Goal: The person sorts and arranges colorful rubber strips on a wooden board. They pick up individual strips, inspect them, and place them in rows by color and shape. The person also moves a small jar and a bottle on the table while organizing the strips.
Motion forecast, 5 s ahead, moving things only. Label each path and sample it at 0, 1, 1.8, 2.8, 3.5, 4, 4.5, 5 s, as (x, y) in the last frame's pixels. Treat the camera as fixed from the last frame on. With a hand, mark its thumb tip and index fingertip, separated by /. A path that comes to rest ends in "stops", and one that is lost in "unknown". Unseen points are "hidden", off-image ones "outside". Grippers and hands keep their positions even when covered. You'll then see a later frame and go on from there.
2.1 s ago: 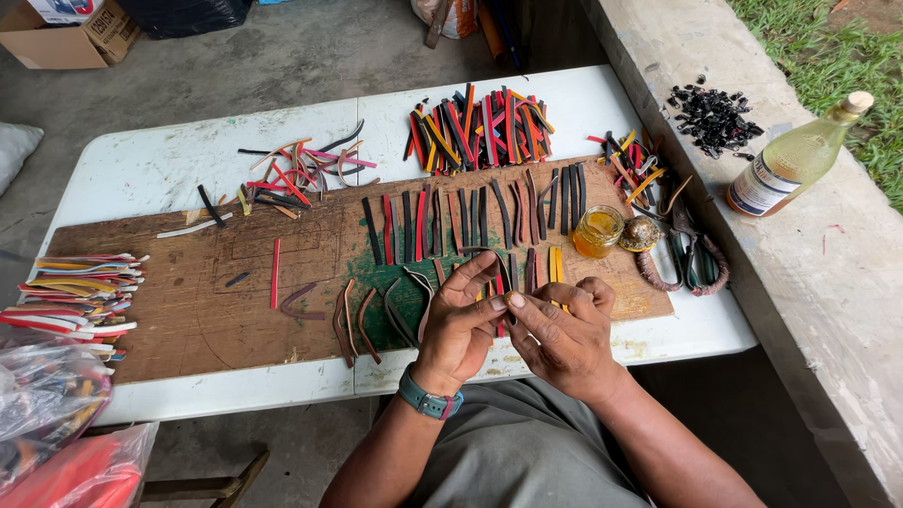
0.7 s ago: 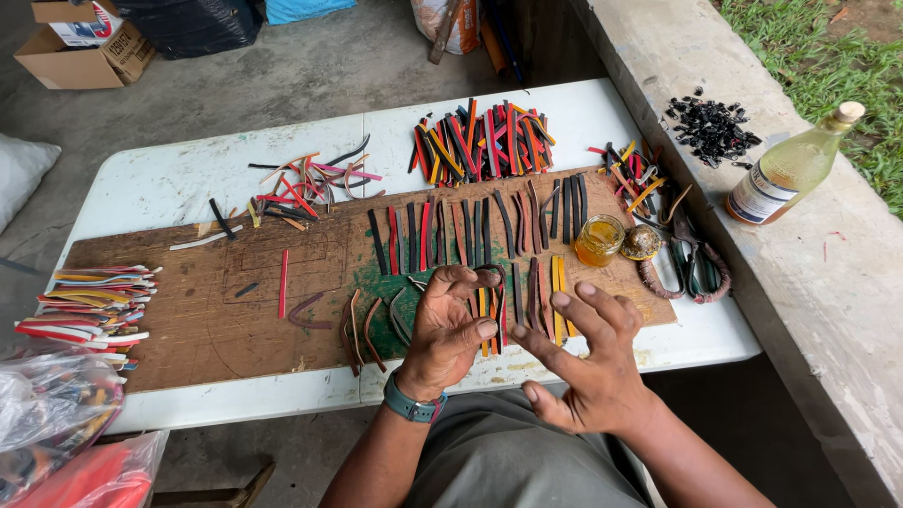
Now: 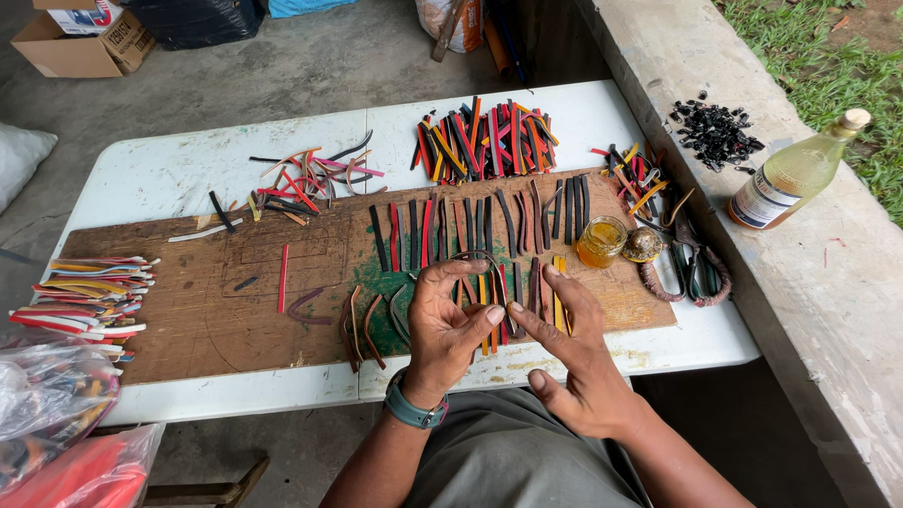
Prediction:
curved dark brown rubber strip: (495, 267) (498, 272) (359, 231) (358, 250) stops
red rubber strip: (282, 278) (282, 278) (282, 278) hidden (270, 264) (271, 255) (372, 271) (502, 312)
left hand: (496, 307)/(470, 263) (490, 322)/(467, 264) (359, 252)/(344, 213) (301, 248)/(301, 229) (278, 282)/(275, 276) (268, 275)/(264, 268) (375, 278)/(372, 257) (497, 316)/(503, 273)
right hand: (530, 377)/(514, 311) (537, 405)/(508, 355) (582, 324)/(593, 276) (610, 317)/(634, 276) (622, 307)/(642, 275) (602, 272)/(609, 233) (593, 276)/(598, 246) (583, 348)/(560, 274)

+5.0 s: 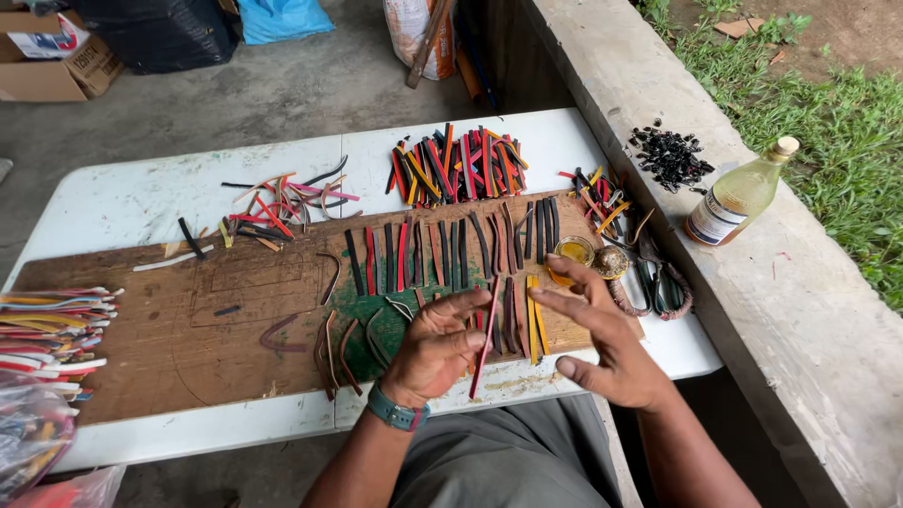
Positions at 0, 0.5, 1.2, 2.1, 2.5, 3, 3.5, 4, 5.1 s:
red rubber strip: (485, 336) (501, 347) (489, 340) (496, 347) (492, 347) (489, 338) (484, 336) (489, 313) (490, 307)
left hand: (479, 339)/(484, 297) (487, 351)/(497, 307) (477, 341)/(482, 310) (479, 364)/(494, 314) (478, 362)/(491, 314) (474, 356)/(487, 308) (469, 351)/(480, 305) (482, 348)/(482, 297) (478, 349)/(482, 288)
right hand: (562, 370)/(539, 298) (544, 380)/(525, 311) (586, 287)/(585, 253) (521, 368)/(515, 306) (525, 367)/(516, 304) (513, 391)/(501, 332) (505, 409)/(494, 357) (502, 396)/(493, 331) (532, 399)/(522, 323)

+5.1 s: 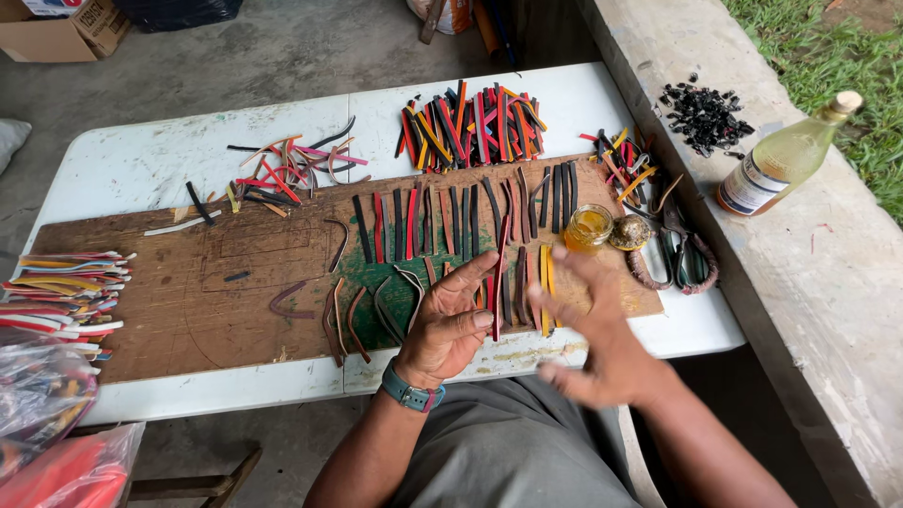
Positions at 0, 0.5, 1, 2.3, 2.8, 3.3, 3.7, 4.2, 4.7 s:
red rubber strip: (499, 277) (504, 283) (496, 287) (378, 270) (325, 245) (336, 239) stops
tangled bunch of colorful rubber strips: (285, 174) (285, 174) (285, 174) (285, 174) (285, 174) (285, 174) (285, 174) (285, 174) (253, 179)
left hand: (487, 320)/(492, 256) (489, 324)/(503, 262) (485, 323)/(495, 263) (374, 289)/(368, 236) (324, 256)/(323, 226) (219, 258)/(202, 244) (245, 255)/(229, 240) (379, 152)/(326, 107) (281, 179)/(265, 176)
right hand: (542, 371)/(534, 293) (518, 361)/(505, 310) (525, 421)/(506, 369) (615, 284)/(628, 251) (608, 312)/(627, 273) (595, 300)/(608, 259) (575, 288)/(583, 251) (614, 272)/(648, 240) (636, 266)/(678, 246)

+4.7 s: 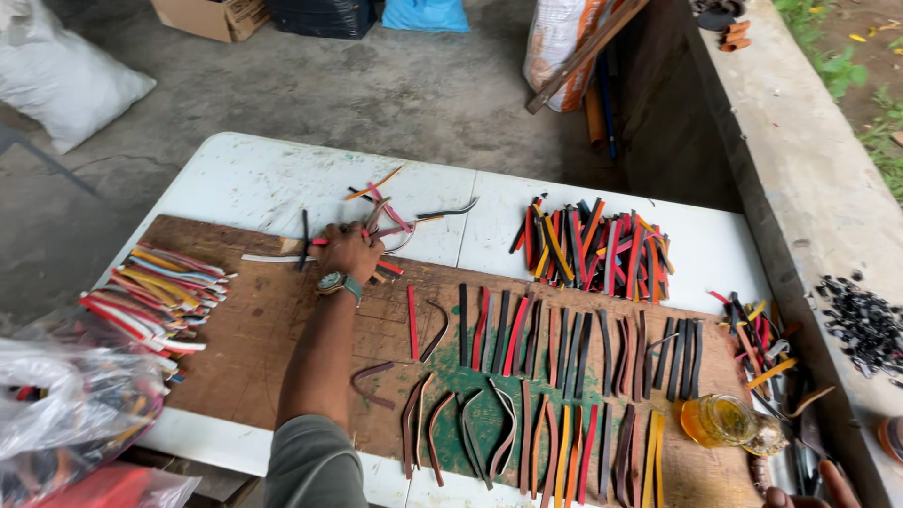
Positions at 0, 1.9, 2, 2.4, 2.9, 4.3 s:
tangled bunch of colorful rubber strips: (360, 250) (307, 300) (307, 300) (307, 300) (307, 300) (325, 345)
black rubber strip: (305, 238) (305, 238) (305, 238) (305, 238) hidden (354, 346)
left hand: (379, 241)/(362, 230) (391, 234)/(348, 214) (378, 237)/(348, 219) (354, 256)/(343, 246) (376, 197)/(321, 182) (379, 293)/(353, 261)

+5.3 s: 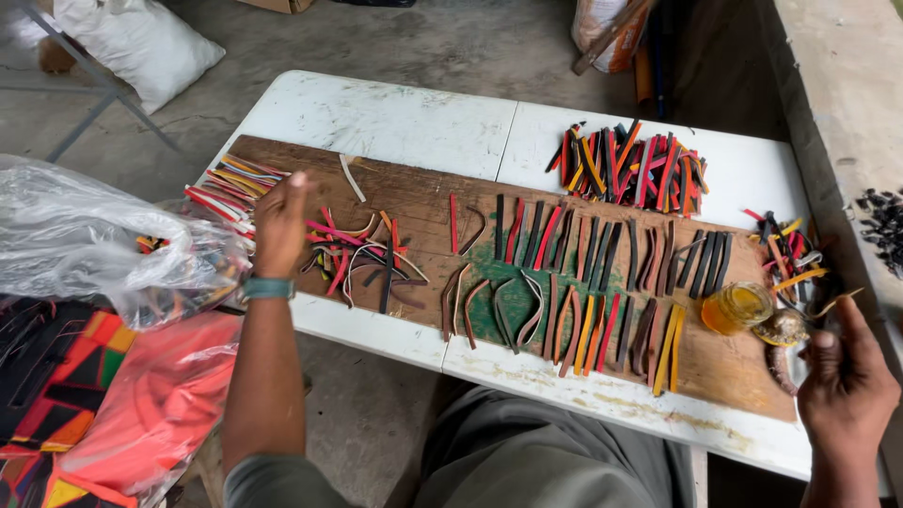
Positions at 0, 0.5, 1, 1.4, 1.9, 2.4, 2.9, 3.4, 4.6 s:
small glass jar of amber liquid: (735, 309) (733, 324) (729, 329) (759, 362) (737, 338) (748, 330) (664, 373) (638, 395) (652, 350)
crusty gold jar lid: (780, 326) (780, 326) (780, 326) (780, 326) (780, 326) (780, 326) (780, 326) (769, 315) (683, 334)
left hand: (301, 183)/(310, 190) (384, 271)/(371, 253) (392, 268)/(380, 252) (392, 273)/(383, 258) (488, 326)/(487, 307) (546, 358)/(548, 343) (670, 403)/(681, 363) (655, 402)/(671, 383) (664, 394)/(642, 327)
right hand: (813, 339)/(841, 309) (714, 336)/(812, 267) (724, 345)/(795, 280) (739, 378)/(813, 312) (743, 373)/(820, 301) (726, 348)/(796, 292) (696, 401)/(738, 312) (760, 327)/(779, 298) (683, 372)/(683, 314)

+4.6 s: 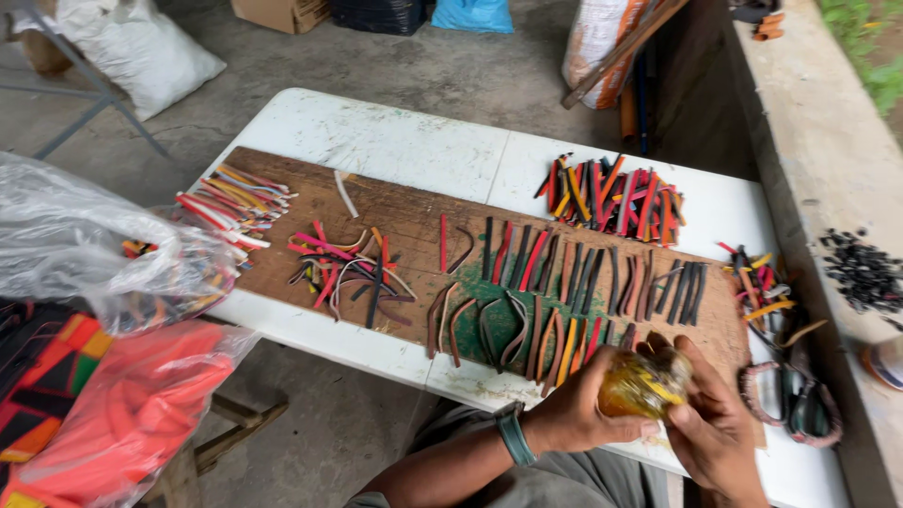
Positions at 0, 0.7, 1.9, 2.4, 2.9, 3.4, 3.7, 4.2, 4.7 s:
small glass jar of amber liquid: (638, 385) (620, 399) (782, 317) stops
crusty gold jar lid: (669, 373) (643, 382) (802, 308) stops
left hand: (648, 428)/(630, 360) (655, 432)/(644, 352) (615, 351)/(613, 313) (636, 293)/(679, 242) (604, 265)/(592, 201) (627, 295)/(598, 246) (618, 276)/(662, 266) (589, 258)/(620, 200) (602, 252)/(609, 199)
right hand: (667, 408)/(670, 351) (664, 423)/(699, 370) (764, 342)/(834, 322) (634, 383)/(627, 358) (556, 397)/(577, 321) (575, 356)/(597, 298) (595, 368)/(596, 356) (626, 376)/(609, 282) (616, 351)/(609, 266)

